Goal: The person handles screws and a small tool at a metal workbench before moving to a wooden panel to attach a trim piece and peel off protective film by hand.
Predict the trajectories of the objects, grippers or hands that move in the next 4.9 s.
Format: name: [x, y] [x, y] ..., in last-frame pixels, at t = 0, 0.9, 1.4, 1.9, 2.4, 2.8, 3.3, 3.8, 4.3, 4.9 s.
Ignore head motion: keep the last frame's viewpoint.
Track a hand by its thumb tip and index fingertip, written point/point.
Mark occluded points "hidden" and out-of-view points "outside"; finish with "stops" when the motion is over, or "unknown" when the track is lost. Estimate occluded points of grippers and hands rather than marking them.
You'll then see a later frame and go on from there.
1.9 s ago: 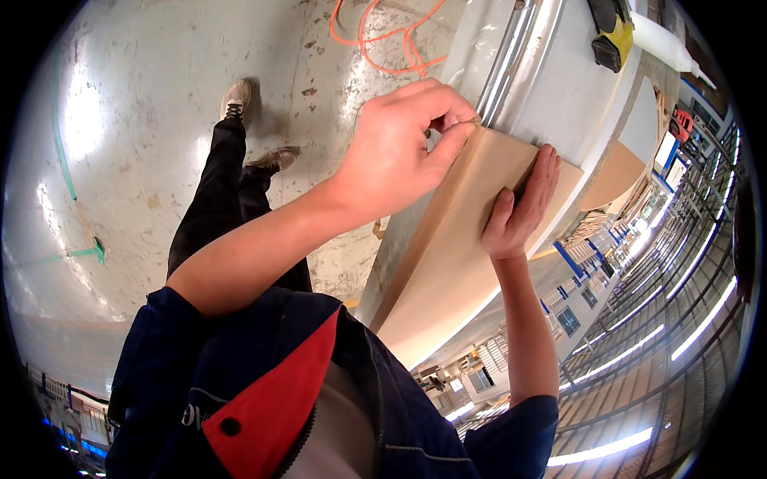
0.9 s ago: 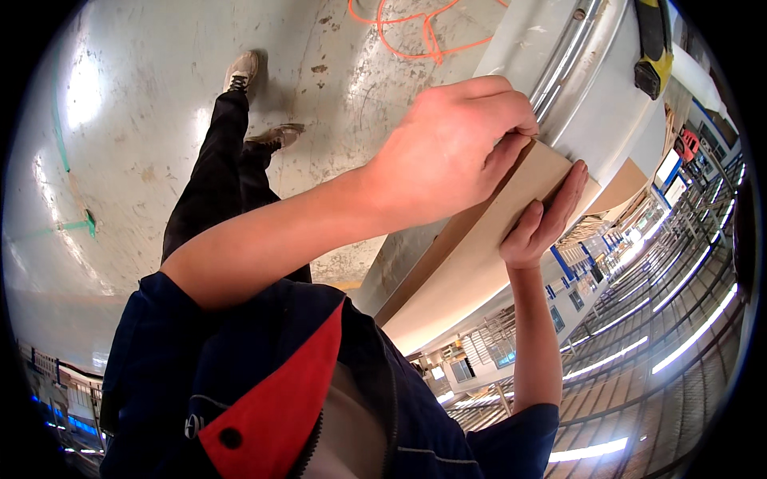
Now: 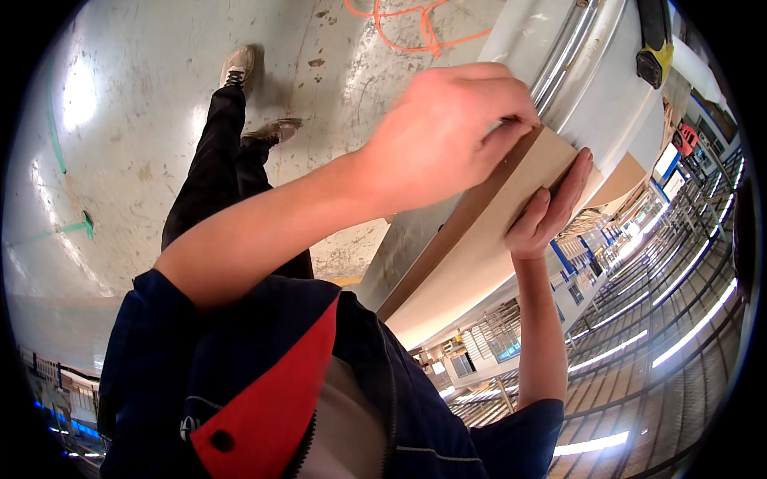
small piece of sandpaper: [537, 128] [536, 129] [532, 121] [512, 153] [477, 197] [480, 201] [466, 215] [452, 228] [471, 210] [532, 118]
left hand: [505, 131]/[518, 128] [503, 142]/[521, 137] [502, 127]/[509, 126] [495, 139]/[505, 137] [463, 188]/[477, 188] [460, 202]/[472, 201] [451, 218]/[467, 214] [440, 221]/[454, 221] [458, 193]/[471, 193] [508, 117]/[514, 115]

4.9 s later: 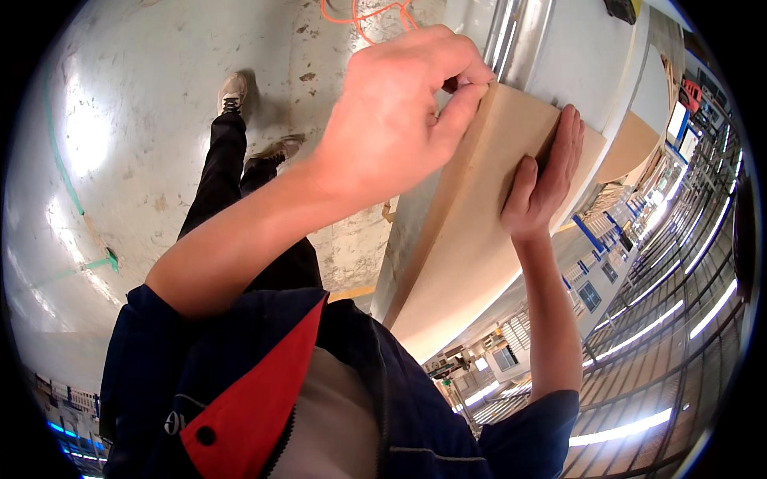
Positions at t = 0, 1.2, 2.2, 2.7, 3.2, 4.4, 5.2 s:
small piece of sandpaper: [493, 83] [503, 80] [443, 198] [449, 212] [443, 230] [416, 263] [485, 97]
left hand: [466, 87]/[471, 84] [477, 98]/[484, 88] [428, 206]/[436, 206] [429, 224]/[438, 219] [419, 244]/[432, 240] [407, 266]/[411, 266] [462, 107]/[462, 99]
right hand: [525, 155]/[568, 109] [532, 161]/[571, 114] [537, 77]/[545, 43] [541, 79]/[566, 54] [539, 79]/[572, 58] [540, 80]/[581, 64] [528, 83]/[568, 61]

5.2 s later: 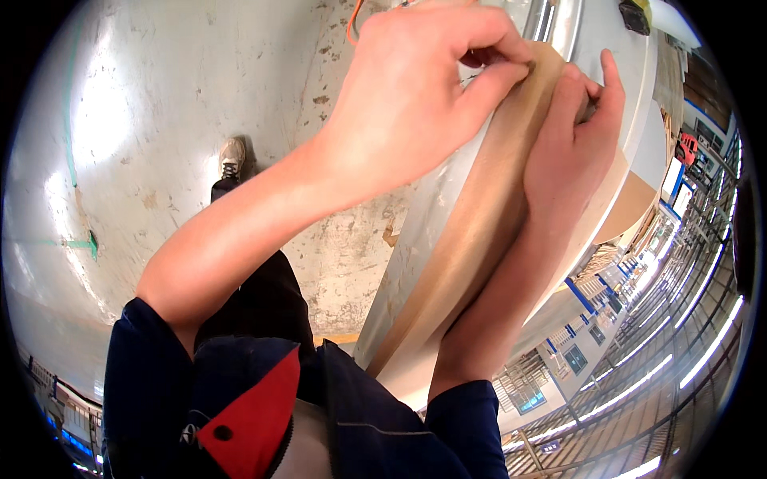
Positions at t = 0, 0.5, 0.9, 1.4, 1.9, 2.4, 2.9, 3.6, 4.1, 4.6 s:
small piece of sandpaper: [530, 66] [455, 233] [531, 42] [448, 215] [461, 208] [438, 265] [452, 257] [425, 295] [419, 310] [397, 330]
left hand: [505, 76]/[506, 67] [441, 221]/[448, 218] [514, 43]/[509, 33] [425, 223]/[434, 220] [433, 218]/[444, 215] [416, 282]/[417, 281] [421, 276]/[428, 276] [408, 297]/[417, 299] [405, 310]/[410, 312] [382, 332]/[393, 333]
right hand: [567, 68]/[598, 61] [560, 73]/[591, 59] [553, 70]/[582, 49] [533, 67]/[573, 42] [516, 72]/[578, 41] [532, 73]/[576, 28] [535, 77]/[582, 38] [529, 70]/[586, 42] [527, 68]/[590, 47] [543, 77]/[586, 44]

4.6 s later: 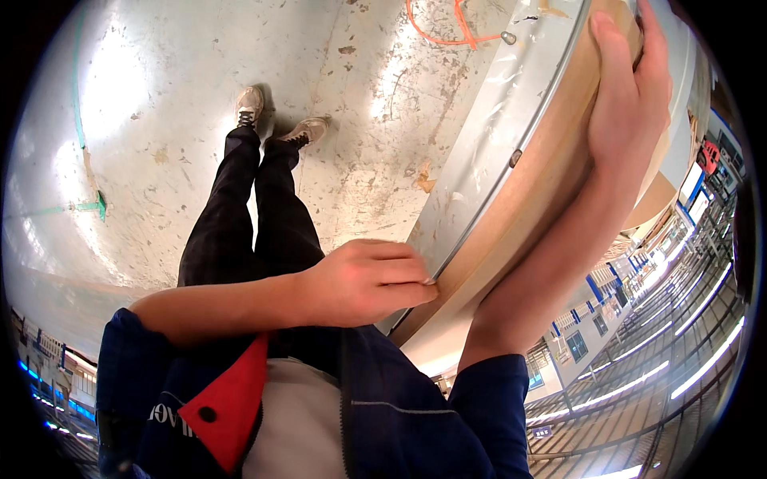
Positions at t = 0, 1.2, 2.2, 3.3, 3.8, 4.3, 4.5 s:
small piece of sandpaper: [433, 284] [420, 305] [425, 287] [376, 299] [432, 281] [426, 285] [403, 317]
left hand: [415, 286]/[429, 287] [409, 300]/[411, 303] [415, 286]/[412, 289] [363, 302]/[367, 304] [413, 278]/[419, 278] [407, 288]/[410, 289] [396, 319]/[400, 323]
right hand: [613, 17]/[646, 3] [551, 144]/[597, 102] [555, 145]/[601, 104] [530, 156]/[591, 114] [482, 248]/[530, 196] [487, 244]/[531, 193] [493, 239]/[536, 189]

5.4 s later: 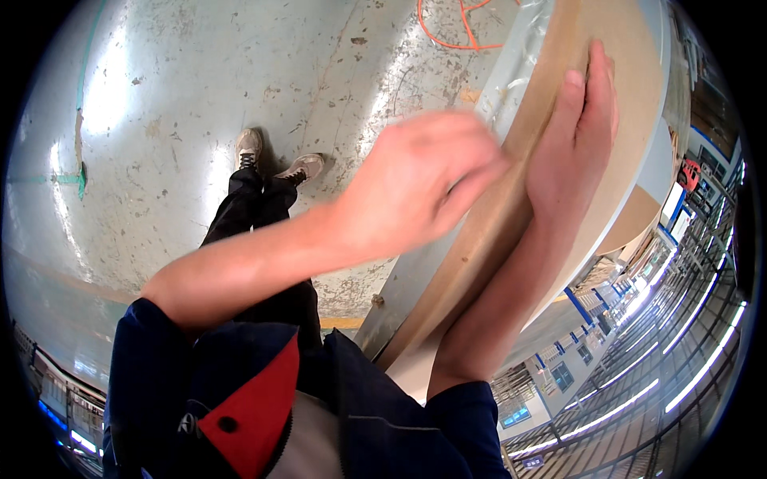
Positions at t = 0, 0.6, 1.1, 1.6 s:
small piece of sandpaper: [507, 159] [463, 244] [436, 287] [387, 231]
left hand: [479, 182]/[483, 181] [452, 231]/[461, 228] [418, 286]/[433, 288] [375, 241]/[380, 235]
right hand: [576, 72]/[592, 42] [576, 75]/[594, 47] [576, 69]/[595, 43] [500, 158]/[532, 103]

